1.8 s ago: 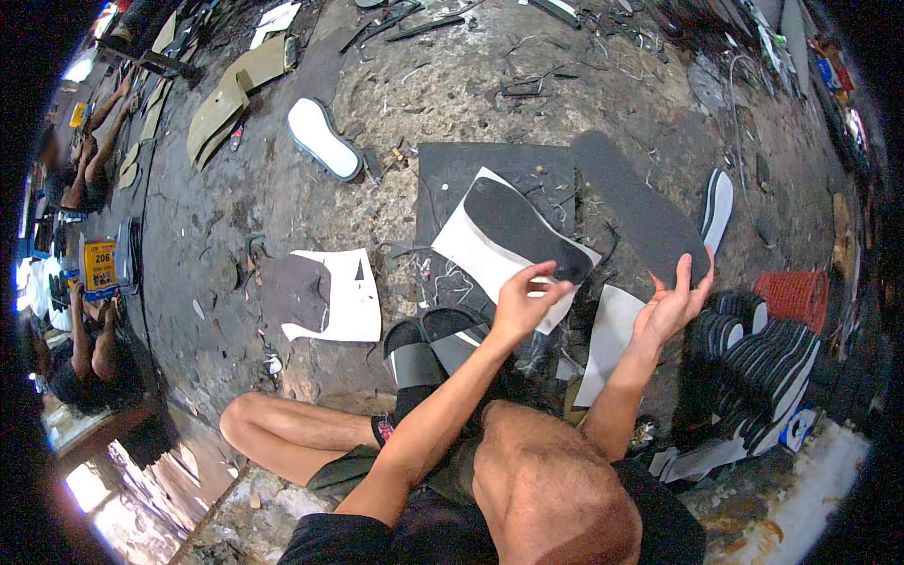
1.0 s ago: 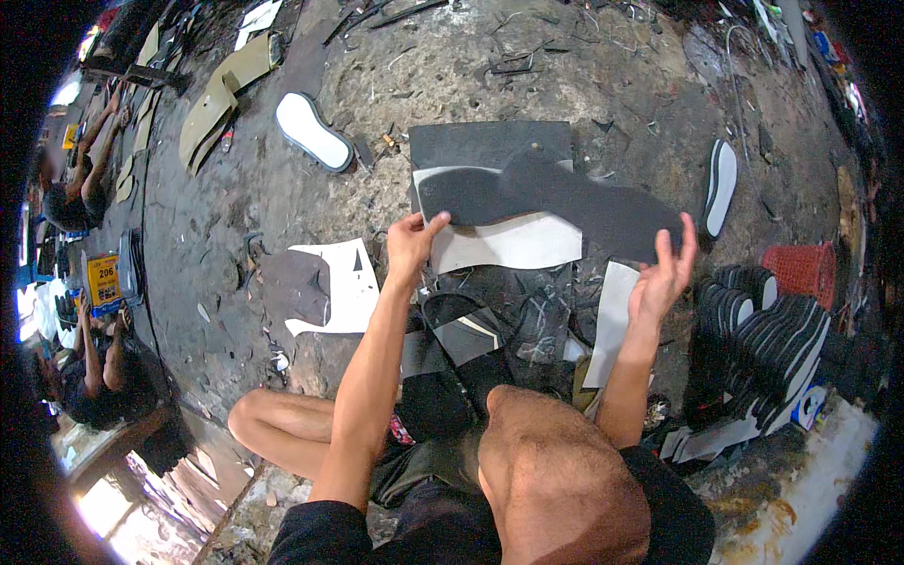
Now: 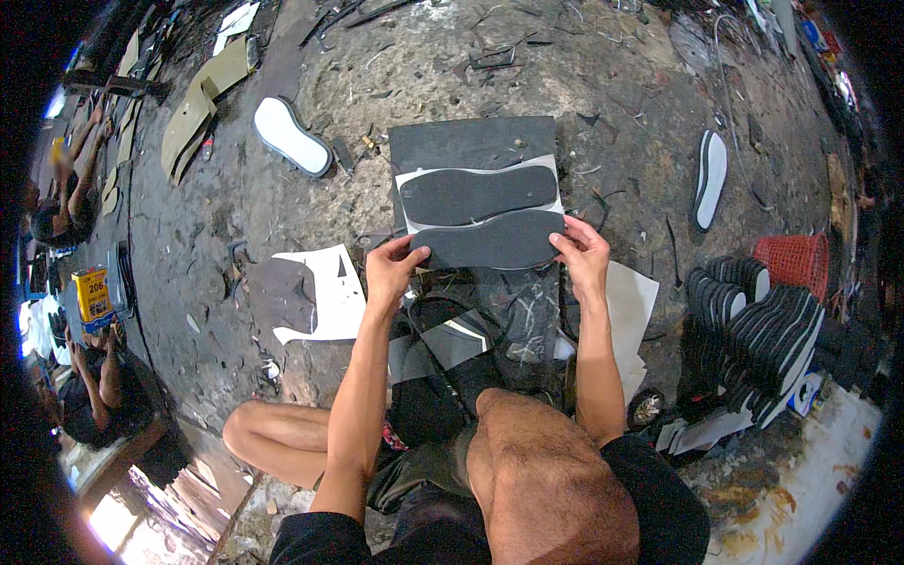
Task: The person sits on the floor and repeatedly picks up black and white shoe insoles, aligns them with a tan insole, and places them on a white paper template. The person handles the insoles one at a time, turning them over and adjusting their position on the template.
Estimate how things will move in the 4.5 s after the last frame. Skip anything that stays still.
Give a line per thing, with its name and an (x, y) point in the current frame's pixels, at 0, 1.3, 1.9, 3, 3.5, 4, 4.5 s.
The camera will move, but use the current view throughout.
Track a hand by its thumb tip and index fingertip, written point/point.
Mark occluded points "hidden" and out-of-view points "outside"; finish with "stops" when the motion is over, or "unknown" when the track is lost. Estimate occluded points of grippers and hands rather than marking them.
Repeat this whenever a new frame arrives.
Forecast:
tan sheet with white backing: (480, 220) (328, 290) (312, 354) (405, 293) (399, 297) (431, 299) (453, 296)
black insole: (489, 242) hidden (371, 243) hidden hidden hidden hidden
left hand: (428, 250)/(415, 237) (295, 169)/(320, 145) (247, 213)/(319, 133) (249, 207)/(244, 178) (352, 263)/(341, 233) (378, 246)/(369, 236) (402, 230)/(399, 227)
right hand: (552, 236)/(563, 217) (418, 213)/(423, 145) (402, 315)/(411, 290) (419, 268)/(430, 202) (396, 263)/(393, 217) (416, 219)/(410, 211) (412, 209)/(416, 210)

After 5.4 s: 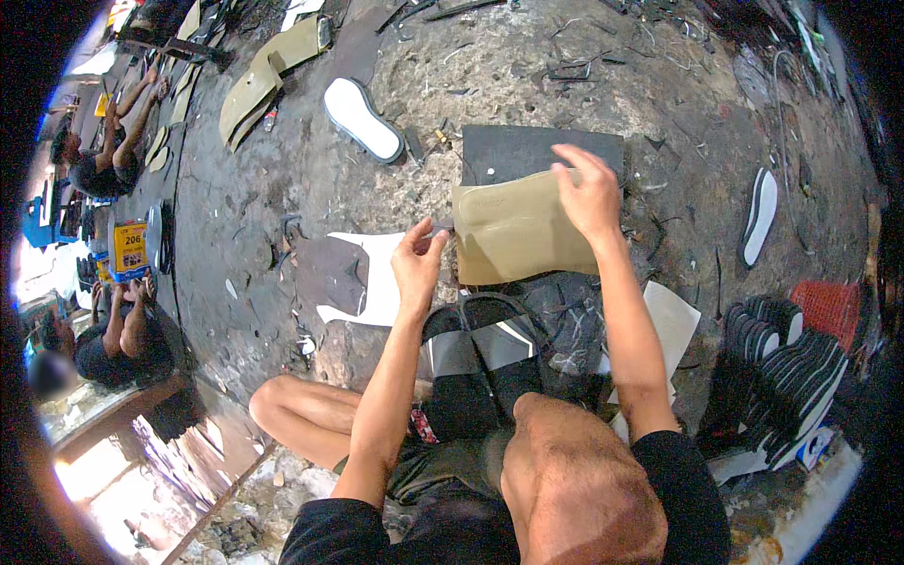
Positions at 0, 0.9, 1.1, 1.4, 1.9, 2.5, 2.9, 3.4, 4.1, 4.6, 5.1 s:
tan sheet with white backing: (523, 229) (496, 287) (346, 168) (242, 117) stops
stained tan sheet with white backing: (379, 278) (379, 278) (379, 278) (381, 280) (364, 289) (389, 285) (422, 301) (519, 212) (546, 209) (523, 210) (530, 210)
dark brown sheet scrap: (332, 277) (332, 277) (332, 277) (321, 273) (328, 284) (363, 245) (358, 266) (296, 271) (321, 289) stops
left hand: (452, 233)/(429, 216) (360, 291)/(378, 282) (334, 310)/(331, 308) (378, 285)/(341, 264) (362, 296)/(331, 255) (415, 280)/(389, 269) (382, 281)/(374, 270) (262, 324)/(254, 315) (475, 252)/(457, 239) (477, 252)/(458, 238) (467, 254)/(450, 241)
right hand: (559, 165)/(564, 146) (526, 197)/(527, 210) (417, 127)/(401, 137) (405, 251)/(408, 220) (387, 243)/(374, 234) (414, 269)/(400, 251) (458, 227)/(435, 237) (590, 189)/(595, 169) (477, 231)/(473, 220) (500, 201)/(498, 168) (599, 187)/(594, 168)

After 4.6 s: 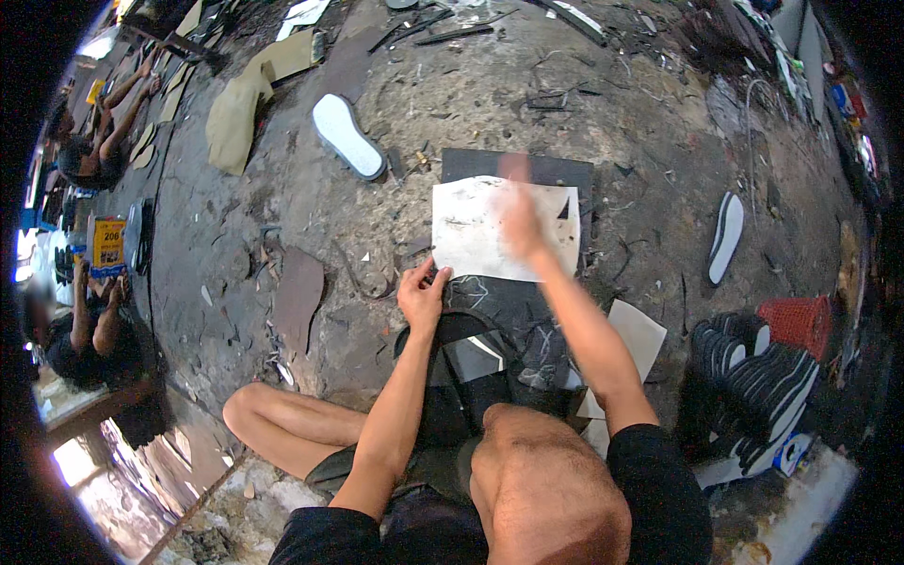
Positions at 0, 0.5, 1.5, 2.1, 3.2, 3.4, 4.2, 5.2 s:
stained tan sheet with white backing: (494, 230) (501, 230) (516, 231) (516, 231) (516, 231) (516, 231) (516, 231) (512, 208)
black insole with scuff mark: hidden hidden hidden hidden hidden hidden (515, 250) (670, 267)
black insole with white pad: (725, 239) (725, 239) (725, 239) (725, 239) (725, 239) (725, 239) (410, 264) (367, 237)
left hand: (449, 271)/(431, 258) (440, 273)/(423, 260) (469, 286)/(465, 268) (520, 295)/(525, 268) (483, 292)/(476, 268) (433, 293)/(429, 278) (405, 306)/(400, 281) (496, 199)/(500, 196)
right hand: (473, 223)/(472, 192) (566, 210)/(562, 193) (571, 256)/(574, 250) (596, 222)/(600, 225) (581, 171)/(592, 156) (700, 226)/(733, 230) (544, 296)/(520, 279) (654, 284)/(654, 277)

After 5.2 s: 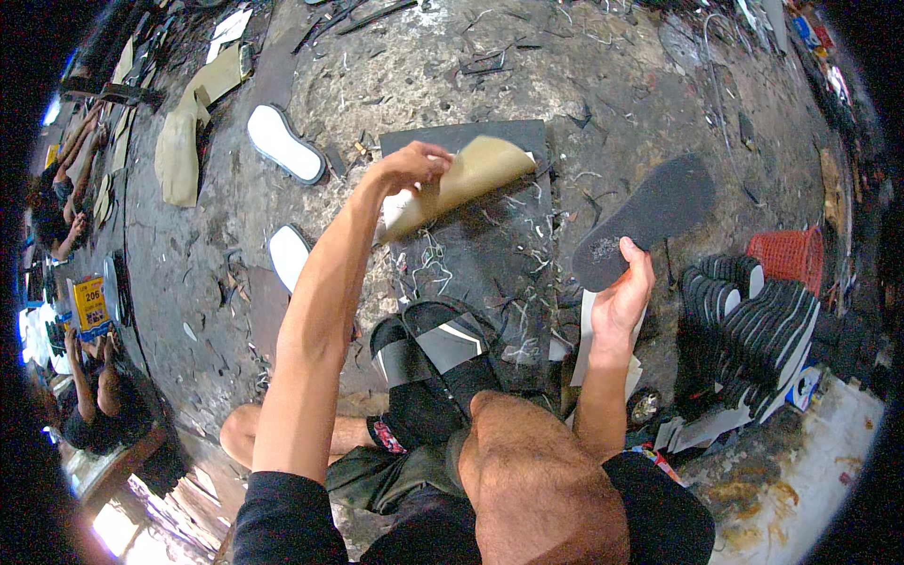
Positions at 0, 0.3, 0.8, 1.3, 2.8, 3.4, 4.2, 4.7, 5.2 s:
stained tan sheet with white backing: (463, 184) (463, 175) (464, 156) (463, 196) (463, 196) (361, 308) (371, 332) (365, 328) (446, 287)
black insole with scuff mark: (646, 222) (635, 217) (628, 216) (613, 235) (464, 230) (451, 230) (415, 233) hidden hidden
left hand: (449, 176)/(454, 172) (469, 154)/(476, 149) (468, 125)/(470, 125) (503, 208)/(506, 179) (404, 244)/(391, 227) (337, 218)/(359, 206) (333, 213)/(363, 225) (317, 226)/(339, 200) (373, 249)/(334, 170)
right hand: (630, 242)/(630, 234) (618, 237)/(620, 227) (611, 236)/(613, 222) (560, 224)/(579, 210) (530, 232)/(541, 221) (466, 386)/(444, 357) (442, 277)/(450, 255) (428, 260)/(440, 224) (458, 223)/(453, 223)

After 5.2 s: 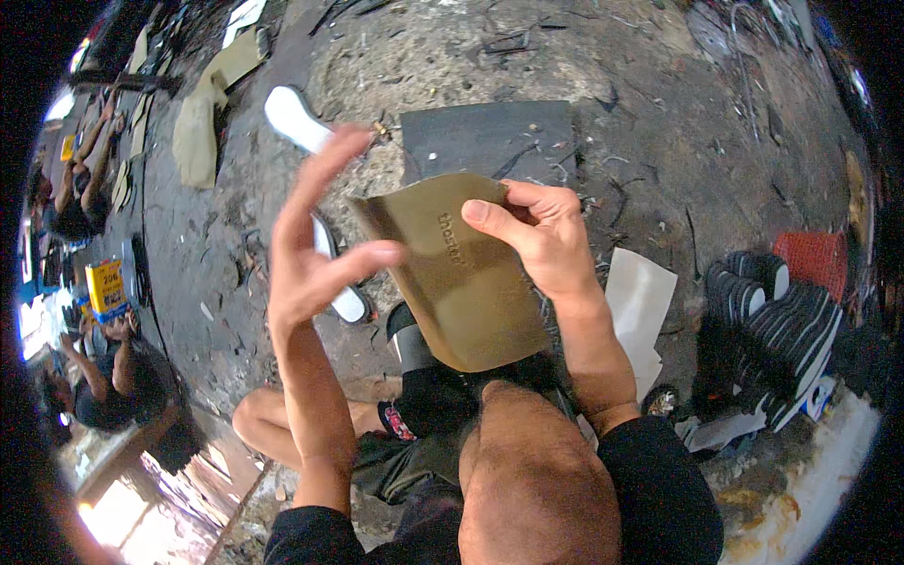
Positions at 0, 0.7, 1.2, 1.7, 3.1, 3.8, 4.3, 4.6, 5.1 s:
stained tan sheet with white backing: (459, 271) (488, 287) (477, 270) (510, 184) (520, 191) (520, 191) (520, 191) (466, 174) (387, 265)
black insole with white pad: (333, 268) (333, 268) (333, 268) (313, 257) (586, 201) (526, 213) (526, 213) (449, 250) (436, 243)
left hand: (380, 231)/(340, 150) (457, 267)/(437, 204) (420, 248)/(406, 201) (352, 282)/(300, 276) (488, 235)/(467, 207) (466, 226)/(445, 215) (465, 224)/(447, 213) (404, 201)/(421, 189) (361, 166)/(390, 134)
right hand: (471, 204)/(466, 204) (473, 197)/(460, 186) (470, 210)/(457, 194) (526, 155)/(527, 137) (655, 199)/(682, 188) (590, 207)/(604, 190) (592, 205)/(607, 196) (511, 291)/(515, 278) (474, 215)/(491, 149)

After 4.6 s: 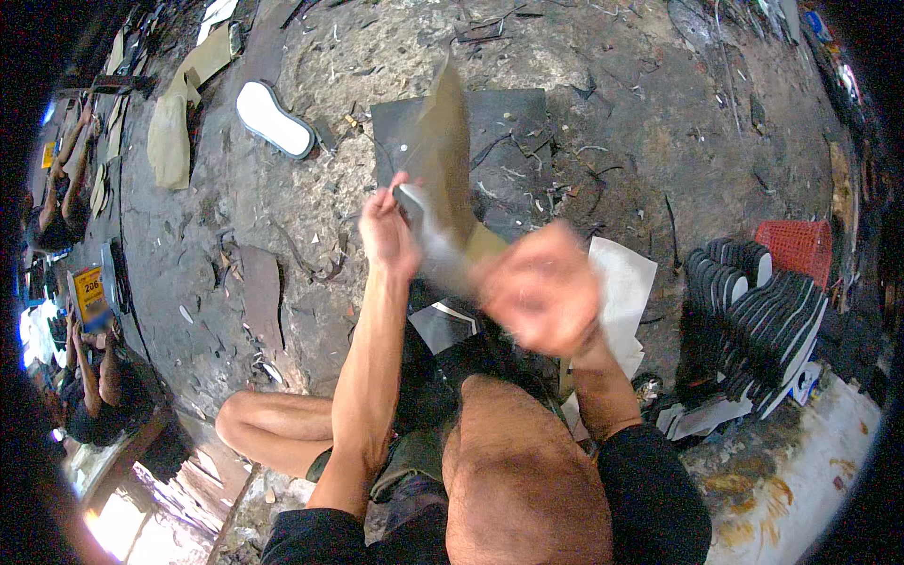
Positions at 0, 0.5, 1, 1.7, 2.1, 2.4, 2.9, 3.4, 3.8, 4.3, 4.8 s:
stained tan sheet with white backing: (449, 162) (368, 255) (332, 311) (350, 282) (381, 266) (440, 264) (465, 254) (475, 217) (475, 217) (484, 213) (410, 156)
black insole with white pad: (431, 240) (418, 233) (391, 219) (405, 157) hidden hidden hidden hidden hidden hidden hidden
left hand: (386, 190)/(404, 178) (341, 153)/(372, 121) (295, 175)/(375, 113) (320, 170)/(364, 120) (276, 175)/(299, 154) (401, 252)/(377, 155) (414, 249)/(379, 168) (375, 194)/(375, 191) (423, 203)/(411, 172) (424, 195)/(403, 183) (295, 174)/(309, 163)
right hand: (495, 283)/(499, 270) (456, 204)/(475, 136) (440, 290)/(456, 270) (433, 227)/(456, 198) (410, 243)/(432, 167) (431, 255)/(417, 174) (449, 207)/(442, 190) (445, 140)/(447, 105) (444, 203)/(446, 166) (561, 178)/(579, 166) (603, 179)/(597, 163)

